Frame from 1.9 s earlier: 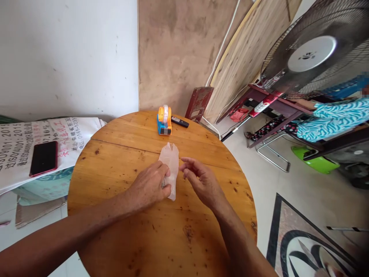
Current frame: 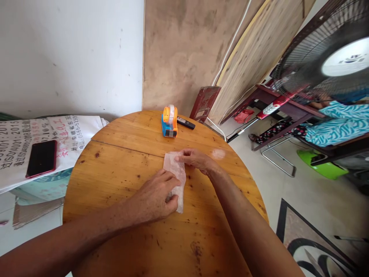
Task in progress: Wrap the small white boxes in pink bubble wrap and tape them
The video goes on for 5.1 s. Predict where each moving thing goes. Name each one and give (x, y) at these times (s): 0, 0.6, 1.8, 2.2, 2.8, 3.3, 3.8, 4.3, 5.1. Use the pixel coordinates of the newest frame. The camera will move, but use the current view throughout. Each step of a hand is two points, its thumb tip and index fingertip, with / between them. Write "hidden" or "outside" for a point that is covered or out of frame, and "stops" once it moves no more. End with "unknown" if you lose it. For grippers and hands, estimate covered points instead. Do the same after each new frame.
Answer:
pink bubble wrap sheet: (176, 175) (176, 175) (178, 181) (172, 193) (167, 204) (174, 190) (172, 187) stops
small white box with red logo: hidden hidden hidden hidden hidden (173, 198) (172, 195) (172, 192) (171, 190)
left hand: (173, 195)/(181, 189) (173, 195)/(180, 190) (171, 193)/(174, 187) (170, 193)/(167, 176) (163, 202)/(172, 187) (174, 184)/(170, 188) (176, 185)/(176, 181) (176, 185)/(176, 182) (175, 182)/(173, 162)
right hand: (173, 158)/(181, 160) (171, 158)/(178, 160) (176, 170)/(181, 169) (174, 202)/(175, 204) (173, 212)/(164, 212) (179, 175)/(180, 176) (176, 195)/(178, 163) (176, 185)/(176, 165) (179, 183)/(180, 163)

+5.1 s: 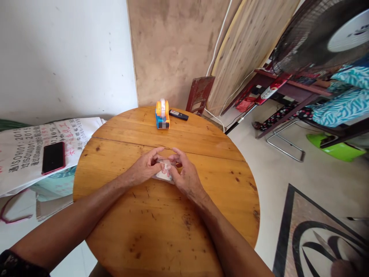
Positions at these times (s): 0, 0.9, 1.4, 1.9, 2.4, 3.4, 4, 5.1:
pink bubble wrap sheet: (165, 171) (163, 172) (160, 174) stops
left hand: (166, 165)/(166, 149) (165, 164)/(166, 155) (164, 165)/(166, 164) (164, 164)/(166, 164) (164, 164)/(166, 165) (162, 158)/(163, 157) (163, 164)/(165, 157) (157, 158)/(160, 156)
right hand: (171, 166)/(171, 149) (169, 162)/(164, 163) (166, 169)/(161, 168) (165, 169)/(161, 169) (165, 170)/(161, 170) (169, 179)/(167, 155) (167, 178)/(164, 157) (167, 171)/(163, 172)

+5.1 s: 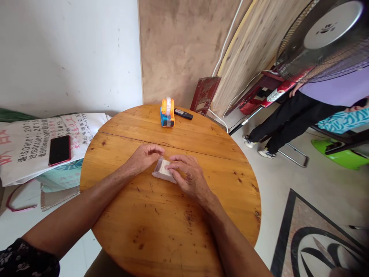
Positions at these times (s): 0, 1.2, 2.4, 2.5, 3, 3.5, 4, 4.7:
pink bubble wrap sheet: (163, 170) (168, 176) (166, 170) (166, 168) (169, 168) (171, 162) (170, 163) (165, 181)
small white box with red logo: (165, 169) (161, 186) (160, 189) (160, 187) (164, 183) (169, 177) (213, 166) (213, 166)
left hand: (162, 155)/(165, 153) (174, 169)/(177, 160) (164, 146)/(158, 151) (162, 144)/(157, 149) (173, 167)/(161, 162) (157, 145)/(151, 148) (162, 152)/(162, 144) (162, 167)/(164, 161)
right hand: (172, 168)/(168, 169) (191, 148)/(187, 153) (190, 151)/(189, 161) (190, 150)/(190, 158) (188, 149)/(183, 150) (198, 146)/(198, 151) (192, 157)/(186, 148) (179, 184)/(181, 179)

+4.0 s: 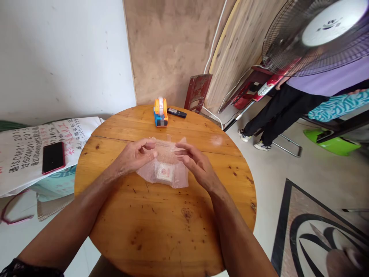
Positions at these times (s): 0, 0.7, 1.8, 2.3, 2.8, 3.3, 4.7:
pink bubble wrap sheet: (165, 162) (161, 180) (158, 172) (163, 176) (163, 176) (159, 174) (162, 173)
small white box with red logo: (165, 172) (165, 172) (165, 172) (165, 172) (165, 172) (165, 172) (208, 161)
left hand: (156, 152)/(155, 144) (156, 167)/(158, 161) (168, 197)/(176, 177) (162, 171)/(163, 157) (154, 156)/(152, 146) (143, 147)/(144, 134) (164, 183)/(171, 162)
right hand: (185, 154)/(179, 146) (174, 183)/(176, 177) (163, 174)/(159, 162) (171, 167)/(171, 156) (171, 162)/(172, 151) (170, 162)/(172, 150) (206, 164)/(207, 157)

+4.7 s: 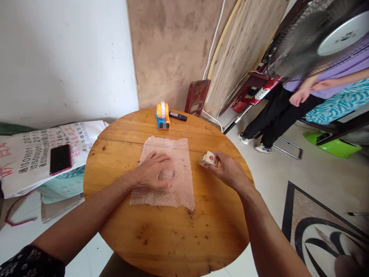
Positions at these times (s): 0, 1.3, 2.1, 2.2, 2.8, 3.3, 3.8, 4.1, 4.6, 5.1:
pink bubble wrap sheet: (165, 172) (164, 174) (164, 174) (164, 173) (168, 159) (169, 163) (169, 162) (169, 163) (166, 159) (160, 161)
small white box with red logo: (209, 160) (166, 168) (166, 168) (166, 168) (168, 169) (170, 174) (169, 174) (169, 174) (167, 174) (164, 174)
left hand: (167, 182)/(174, 162) (155, 160)/(165, 150) (152, 203)/(161, 189) (151, 204)/(160, 193) (164, 167)/(161, 167) (165, 170)/(161, 171) (165, 168)/(161, 170) (165, 169)/(162, 169) (166, 169)/(165, 162) (144, 166)/(139, 162)
right hand: (207, 164)/(208, 157) (169, 176)/(166, 161) (171, 179)/(167, 160) (172, 178)/(168, 161) (183, 165)/(176, 155) (176, 168)/(179, 172) (177, 167)/(181, 172) (177, 168)/(178, 169) (169, 178)/(167, 173) (168, 179)/(162, 172)

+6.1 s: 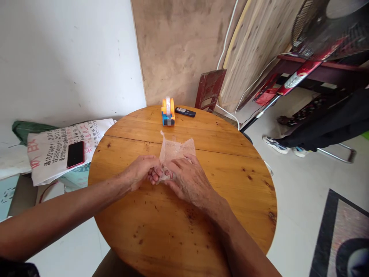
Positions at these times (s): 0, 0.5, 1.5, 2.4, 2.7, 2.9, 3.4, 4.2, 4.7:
small white box with red logo: (166, 174) (173, 175) (174, 176) hidden hidden hidden hidden hidden hidden
left hand: (163, 167)/(161, 168) (169, 176)/(164, 182) (170, 173)/(172, 174) (168, 177)/(173, 162) (169, 173)/(173, 160) (168, 174)/(173, 162) (167, 175)/(174, 164) (169, 174)/(180, 168) (169, 175)/(180, 168)
right hand: (168, 180)/(164, 172) (180, 174)/(177, 166) (181, 170)/(188, 153) (174, 176)/(173, 155) (177, 177)/(172, 155) (182, 170)/(178, 151) (184, 152)/(179, 154) (182, 154)/(175, 146) (175, 142)/(179, 144)

